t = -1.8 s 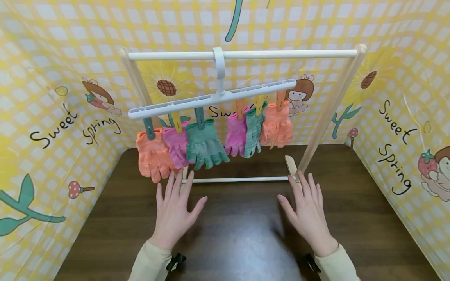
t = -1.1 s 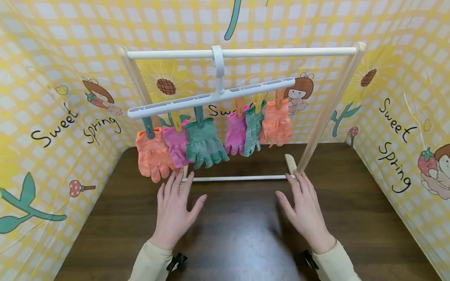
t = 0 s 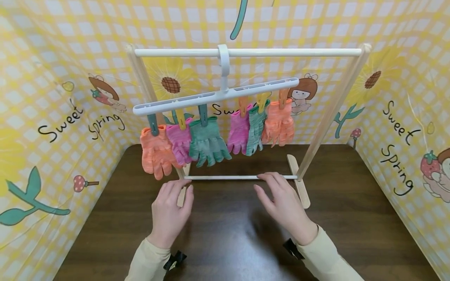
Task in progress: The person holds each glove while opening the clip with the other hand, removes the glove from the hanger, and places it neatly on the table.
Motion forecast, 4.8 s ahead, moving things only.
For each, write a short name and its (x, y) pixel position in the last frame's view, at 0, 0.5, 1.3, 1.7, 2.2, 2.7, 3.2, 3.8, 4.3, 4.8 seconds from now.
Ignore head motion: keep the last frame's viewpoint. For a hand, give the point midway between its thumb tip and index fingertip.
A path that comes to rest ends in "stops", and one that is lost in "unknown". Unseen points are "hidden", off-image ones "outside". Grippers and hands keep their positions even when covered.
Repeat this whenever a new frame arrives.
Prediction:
orange glove: (157, 153) (157, 153) (157, 153) (157, 153) (157, 153) (157, 153) (157, 153) (157, 153) (166, 155) (171, 163)
left hand: (185, 184) (174, 180) (158, 164) (144, 151) (136, 126) (147, 120) (149, 118) (149, 117) (154, 129) (157, 135)
right hand: (248, 181) (229, 175) (200, 163) (187, 157) (170, 138) (155, 128) (155, 131) (154, 131) (155, 126) (150, 122)

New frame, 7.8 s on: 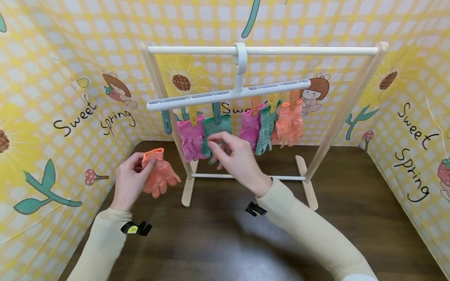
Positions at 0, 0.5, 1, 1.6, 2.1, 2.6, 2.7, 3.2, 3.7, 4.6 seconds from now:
orange glove: (160, 173) (150, 173) (136, 164) (154, 171) (142, 184) (143, 185) (143, 185) (143, 184) (142, 184) (138, 186)
left hand: (149, 158) (138, 160) (125, 160) (145, 173) (154, 187) (159, 193) (159, 195) (157, 192) (158, 189) (166, 174)
right hand: (201, 143) (235, 162) (258, 172) (268, 181) (270, 185) (269, 187) (269, 188) (269, 189) (269, 187) (257, 180)

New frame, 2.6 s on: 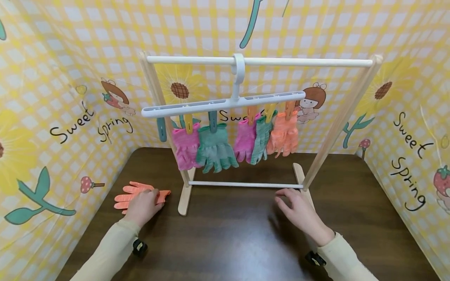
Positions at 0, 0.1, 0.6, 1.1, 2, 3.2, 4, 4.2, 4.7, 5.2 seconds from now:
left hand: (155, 200) (155, 202) (154, 199) (155, 196) (163, 181) (172, 158) (177, 141) (179, 140) stops
right hand: (267, 195) (267, 196) (267, 196) (267, 195) (255, 188) (217, 153) (190, 128) (189, 126) (182, 120) (179, 117)

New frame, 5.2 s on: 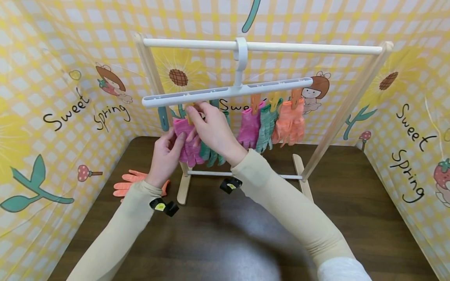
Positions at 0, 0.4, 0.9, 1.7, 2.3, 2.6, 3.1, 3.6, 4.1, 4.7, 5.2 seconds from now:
pink glove: (189, 144) (189, 144) (190, 145) (189, 146) (188, 150) (186, 152) (187, 156) (187, 159) (183, 165) (198, 171) (212, 185)
left hand: (180, 133) (180, 134) (180, 133) (177, 134) (175, 141) (174, 144) (174, 148) (175, 152) (172, 158) (190, 169) (212, 187)
right hand: (179, 106) (179, 106) (179, 106) (178, 108) (177, 108) (178, 108) (178, 108) (185, 111) (216, 127) (244, 150) (256, 161)

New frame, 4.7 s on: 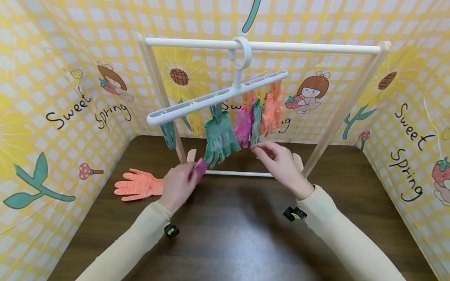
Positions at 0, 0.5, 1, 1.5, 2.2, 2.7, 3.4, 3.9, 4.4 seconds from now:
pink glove: (199, 169) (213, 183) (211, 187) (213, 187) (214, 188) (216, 195) stops
left hand: (191, 168) (212, 186) (218, 195) (219, 197) (219, 196) (212, 183) (189, 163) (199, 152) (204, 139)
right hand: (245, 149) (256, 160) (261, 168) (261, 171) (262, 172) (261, 170) (250, 147) (233, 129) (220, 114)

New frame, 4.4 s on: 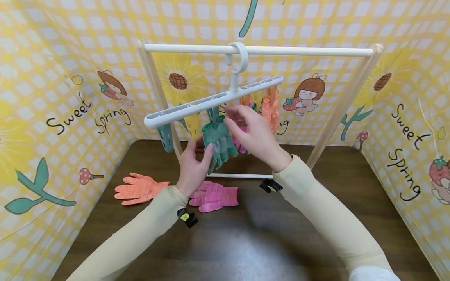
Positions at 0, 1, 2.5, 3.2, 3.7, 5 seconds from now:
green glove: (219, 144) (220, 147) (219, 148) (218, 153) (216, 156) (215, 164)
left hand: (203, 141) (202, 142) (201, 145) (201, 149) (200, 152) (200, 161)
right hand: (218, 117) (204, 109) (204, 108) (206, 108) (205, 108) (222, 120)

